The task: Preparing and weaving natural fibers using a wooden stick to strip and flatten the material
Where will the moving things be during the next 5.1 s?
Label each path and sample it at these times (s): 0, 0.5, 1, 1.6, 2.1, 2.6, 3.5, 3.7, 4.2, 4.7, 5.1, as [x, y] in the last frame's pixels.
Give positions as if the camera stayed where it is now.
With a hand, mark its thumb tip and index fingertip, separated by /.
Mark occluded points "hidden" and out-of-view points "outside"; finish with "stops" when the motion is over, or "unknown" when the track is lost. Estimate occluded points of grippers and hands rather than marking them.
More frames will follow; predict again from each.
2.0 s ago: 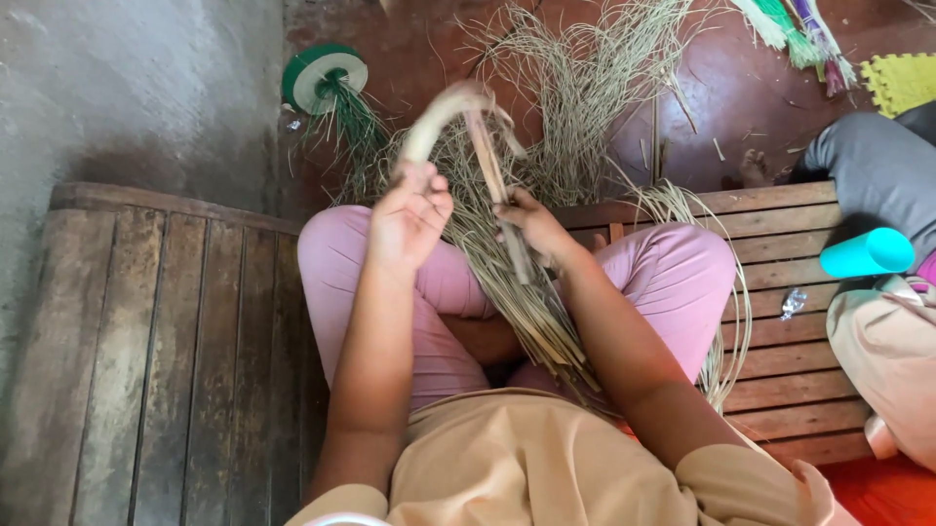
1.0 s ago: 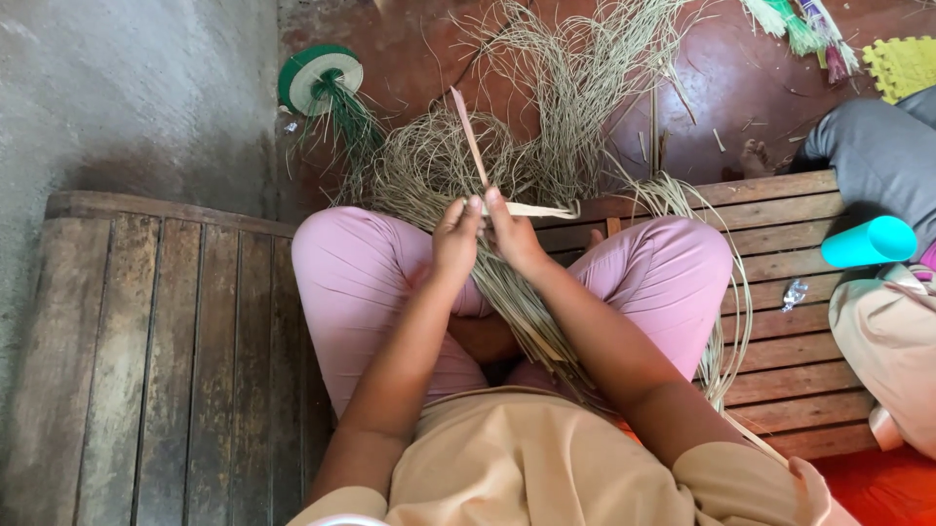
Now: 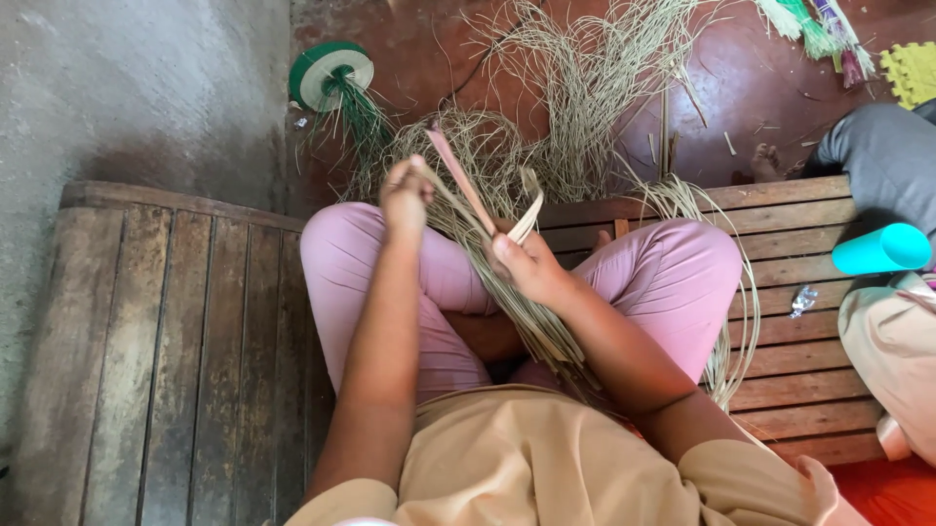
flat wooden stick: [480, 212] [502, 181] [494, 174] [515, 172] [543, 225] [520, 168] [490, 213] [481, 253] [567, 169] [528, 170] [510, 195]
pale split fiber strip: [490, 234] [529, 134] [541, 225] [470, 206] [402, 133] [523, 192] [519, 229] [512, 270] [542, 182] [527, 196] [522, 222]
left hand: [416, 161]/[426, 162] [462, 192]/[452, 186] [482, 198]/[489, 202] [353, 155]/[362, 163] [401, 182]/[390, 182] [487, 194]/[490, 193] [475, 166]/[486, 181] [455, 178]/[459, 186] [469, 196]/[512, 183] [504, 193]/[514, 199] [496, 190]/[500, 200]
right hand: [497, 236]/[489, 255] [487, 213]/[495, 219] [499, 196]/[488, 210] [531, 214]/[513, 251] [544, 241]/[543, 231] [517, 184]/[514, 229] [497, 239]/[513, 267] [496, 281]/[496, 295] [572, 180]/[548, 210] [533, 186]/[519, 196] [507, 209]/[504, 212]

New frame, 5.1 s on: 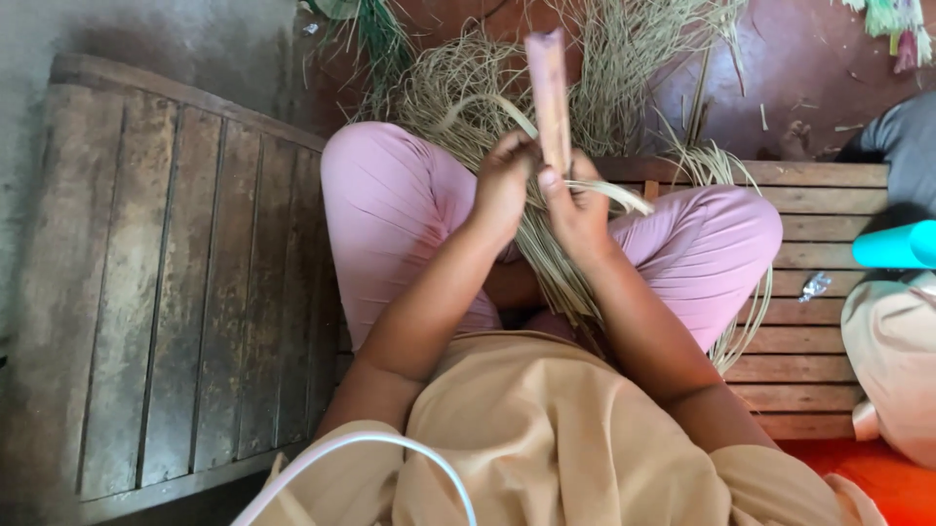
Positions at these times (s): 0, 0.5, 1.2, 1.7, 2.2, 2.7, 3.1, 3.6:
flat wooden stick: [556, 149] [570, 204] [596, 130] [607, 143] [693, 142] [597, 116] [538, 161] [660, 112]
pale split fiber strip: [563, 181] [504, 177] [567, 136] [542, 111] [576, 130] [611, 140] [568, 182] [541, 91]
left hand: [540, 140]/[542, 153] [433, 85]/[436, 81] [566, 124]/[579, 140] [527, 71]/[534, 78] [437, 83]/[506, 85] [574, 114]/[584, 114] [495, 75]/[498, 73] [473, 128]/[561, 137]
right hand: [549, 165]/[545, 167] [569, 244]/[564, 256] [595, 136]/[565, 168] [607, 173]/[580, 221] [710, 150]/[655, 180] [597, 127]/[571, 180] [543, 195]/[548, 215] [665, 119]/[622, 157]

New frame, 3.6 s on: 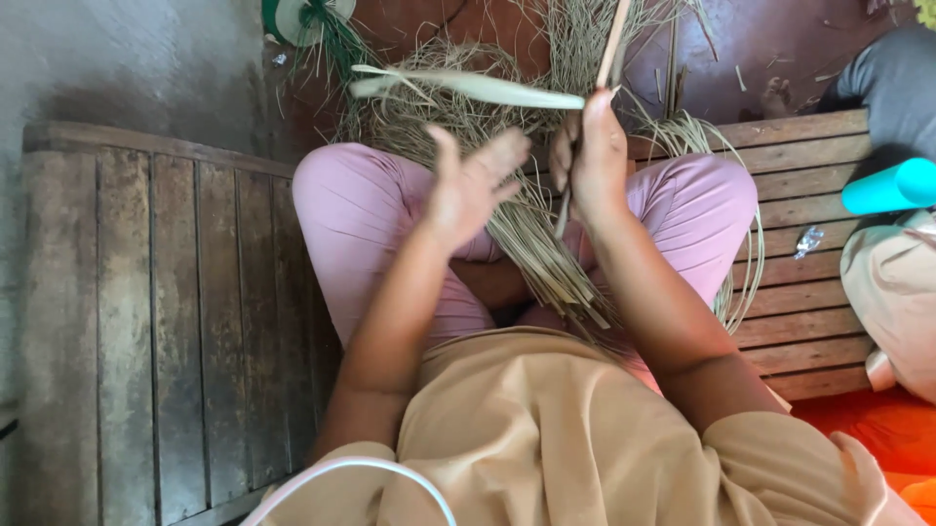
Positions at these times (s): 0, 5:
flat wooden stick: [600, 91] [481, 256]
pale split fiber strip: [483, 88] [485, 130]
left hand: [427, 133]/[518, 129] [363, 59]/[364, 70]
right hand: [604, 97]/[573, 139] [623, 201]/[594, 185]

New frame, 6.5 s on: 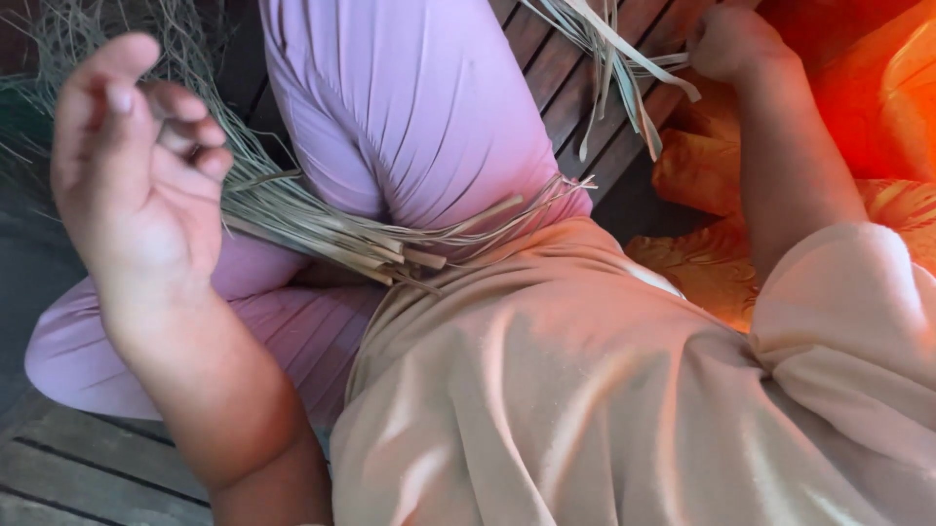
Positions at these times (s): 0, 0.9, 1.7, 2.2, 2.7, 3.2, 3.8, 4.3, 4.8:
flat wooden stick: [247, 244] [247, 244] [247, 244] [226, 246] [134, 319] [156, 283] [251, 265] [148, 198] [166, 220]
pale split fiber strip: [622, 44] [598, 13] hidden hidden hidden hidden hidden hidden hidden
left hand: [129, 88]/[140, 55] [136, 212]/[133, 190] [153, 227]/[150, 210] [132, 189]/[42, 177] outside [6, 259]/outside [47, 297]/[78, 212] [225, 276]/[216, 279] [337, 289]/[326, 276]
right hand: [701, 49]/[688, 57] [623, 76]/[649, 10] [582, 101]/outside [181, 109]/[206, 122] [219, 196]/[196, 178] [132, 280]/[212, 264] [242, 297]/[278, 264] [78, 205]/[79, 200] [168, 244]/[177, 230]

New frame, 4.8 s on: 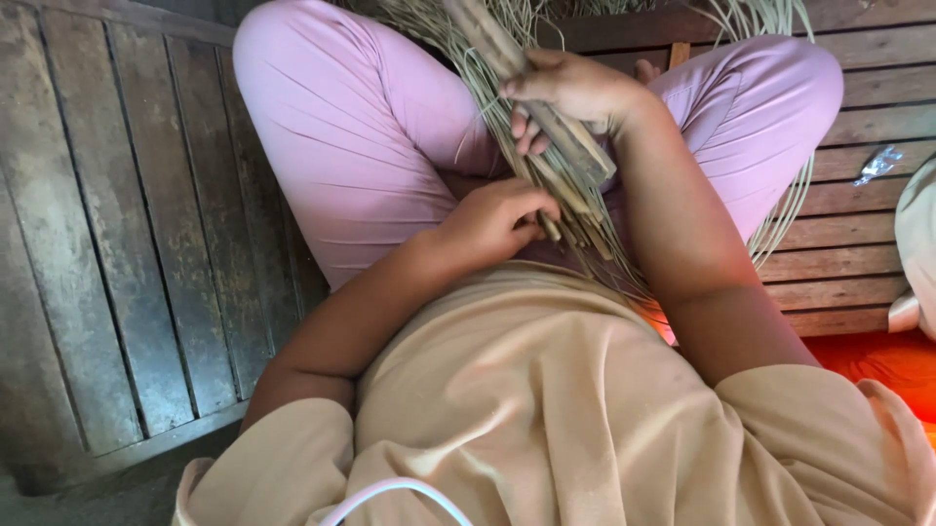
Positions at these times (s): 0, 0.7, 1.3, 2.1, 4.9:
flat wooden stick: [524, 80] [511, 78] [511, 69] [559, 34] outside
pale split fiber strip: hidden [531, 192] [524, 177] [511, 173] hidden
left hand: [538, 234]/[554, 219] [544, 177]/[534, 186] [528, 180]/[534, 182] [501, 222]/[495, 239] outside
right hand: [506, 91]/[510, 90] [501, 95]/[508, 98] [500, 94]/[505, 90] [529, 52]/[532, 46] outside

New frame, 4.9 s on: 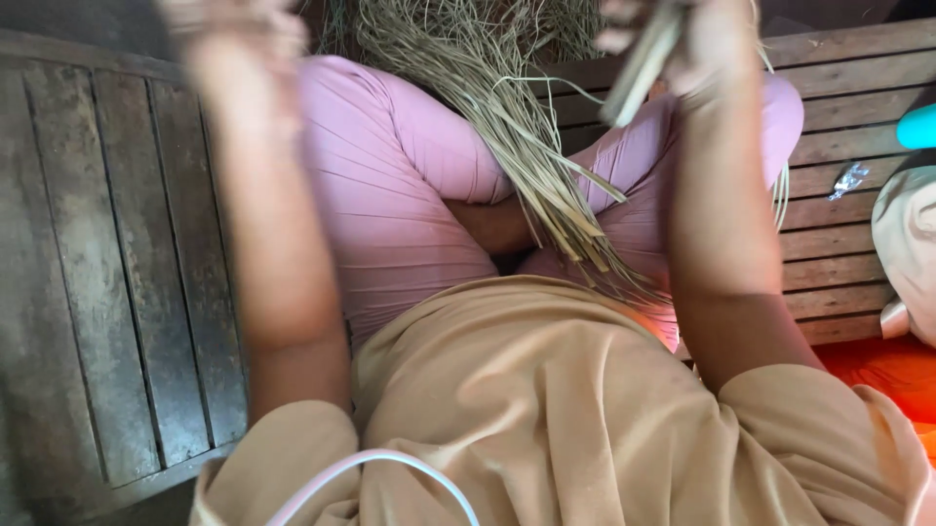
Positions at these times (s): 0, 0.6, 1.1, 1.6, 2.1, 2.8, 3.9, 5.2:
flat wooden stick: [665, 22] [526, 157] [556, 11] [537, 30] [550, 20] [559, 11] [560, 7] outside
pale split fiber strip: hidden [389, 5] outside [474, 8] [460, 20] [460, 17] [503, 13] outside
left hand: [248, 10]/outside [403, 42]/[406, 0] [473, 61]/[469, 21] [501, 71]/[491, 26] [490, 55]/[492, 55] [480, 30]/[488, 30] [509, 59]/[504, 39] [341, 43]/[336, 42]
right hand: outside [521, 174]/[526, 172] [511, 72]/[522, 57] [503, 104]/[506, 76] [513, 81]/[514, 70] [517, 84]/[519, 72] [512, 58]/[518, 49] outside

